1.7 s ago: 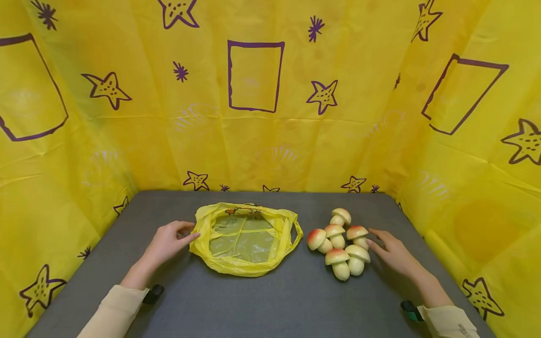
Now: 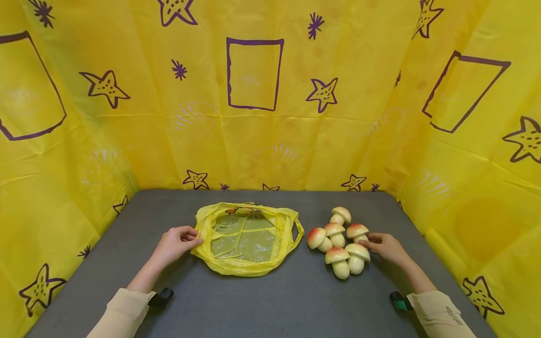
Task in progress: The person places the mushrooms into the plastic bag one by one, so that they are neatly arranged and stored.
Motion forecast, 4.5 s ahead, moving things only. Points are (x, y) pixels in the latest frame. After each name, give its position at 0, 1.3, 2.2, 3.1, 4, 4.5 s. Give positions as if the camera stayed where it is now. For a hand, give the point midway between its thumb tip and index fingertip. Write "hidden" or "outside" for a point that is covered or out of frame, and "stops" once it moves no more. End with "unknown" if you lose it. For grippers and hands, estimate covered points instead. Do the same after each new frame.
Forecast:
cream mushroom with red-tinted cap: (358, 234) (363, 233) (369, 227) (359, 221) (341, 219) (330, 217)
right hand: (360, 242) (367, 240) (372, 234) (362, 226) (344, 223) (331, 221)

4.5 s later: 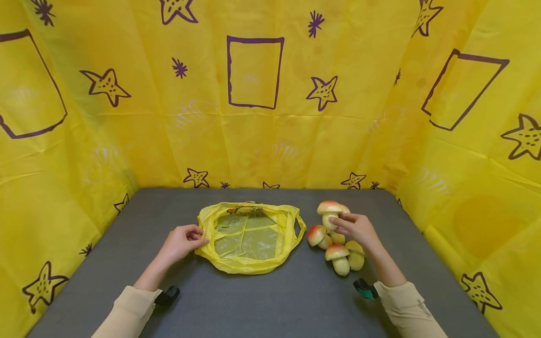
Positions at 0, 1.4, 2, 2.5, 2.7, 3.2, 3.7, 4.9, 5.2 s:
cream mushroom with red-tinted cap: (330, 214) (298, 213) (285, 212) (270, 211) (266, 211) (258, 211) (250, 210) (235, 216) (232, 218)
right hand: (332, 218) (298, 218) (283, 217) (269, 217) (264, 217) (257, 215) (250, 213) (234, 219) (232, 221)

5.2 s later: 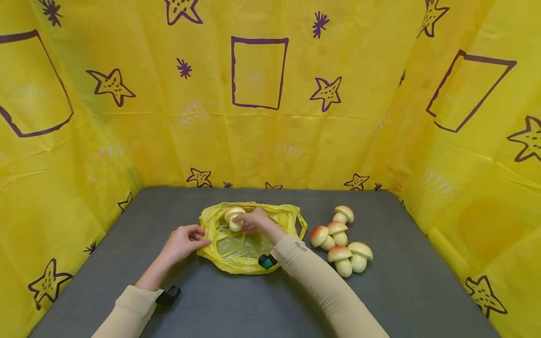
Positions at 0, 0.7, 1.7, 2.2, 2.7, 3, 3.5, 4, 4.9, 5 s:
right hand: (235, 221) (233, 224) (234, 225) (236, 227) (238, 227) (242, 227) (254, 222) (267, 218) (297, 217) (300, 218)

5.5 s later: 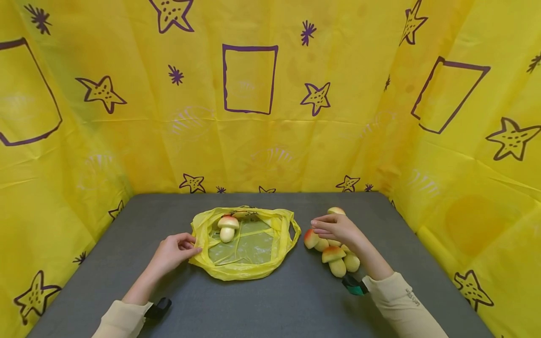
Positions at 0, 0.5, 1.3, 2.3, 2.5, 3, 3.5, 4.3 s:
right hand: (311, 223) (328, 229) (352, 239) (368, 261) (366, 267) (360, 268) (357, 261) (355, 259)

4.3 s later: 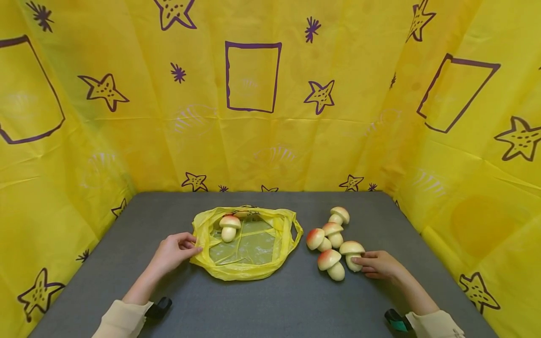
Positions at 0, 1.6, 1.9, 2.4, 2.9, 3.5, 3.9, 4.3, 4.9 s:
cream mushroom with pale cap: (353, 254) (352, 238) (349, 235) (338, 230) (331, 226) (321, 222) (315, 221) (308, 220) (296, 216)
right hand: (358, 261) (352, 245) (351, 241) (340, 235) (333, 232) (321, 229) (316, 227) (309, 224) (298, 220)

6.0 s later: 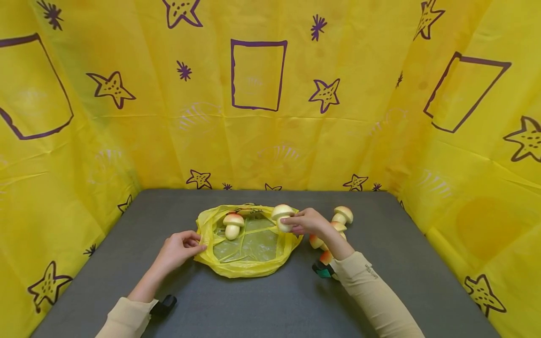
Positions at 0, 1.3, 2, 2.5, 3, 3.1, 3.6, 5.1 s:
cream mushroom with pale cap: (284, 217) (266, 219) (258, 220) (255, 222) (254, 223) stops
right hand: (282, 224) (264, 224) (257, 224) (255, 225) (255, 226) (255, 226) (253, 230) (251, 230)

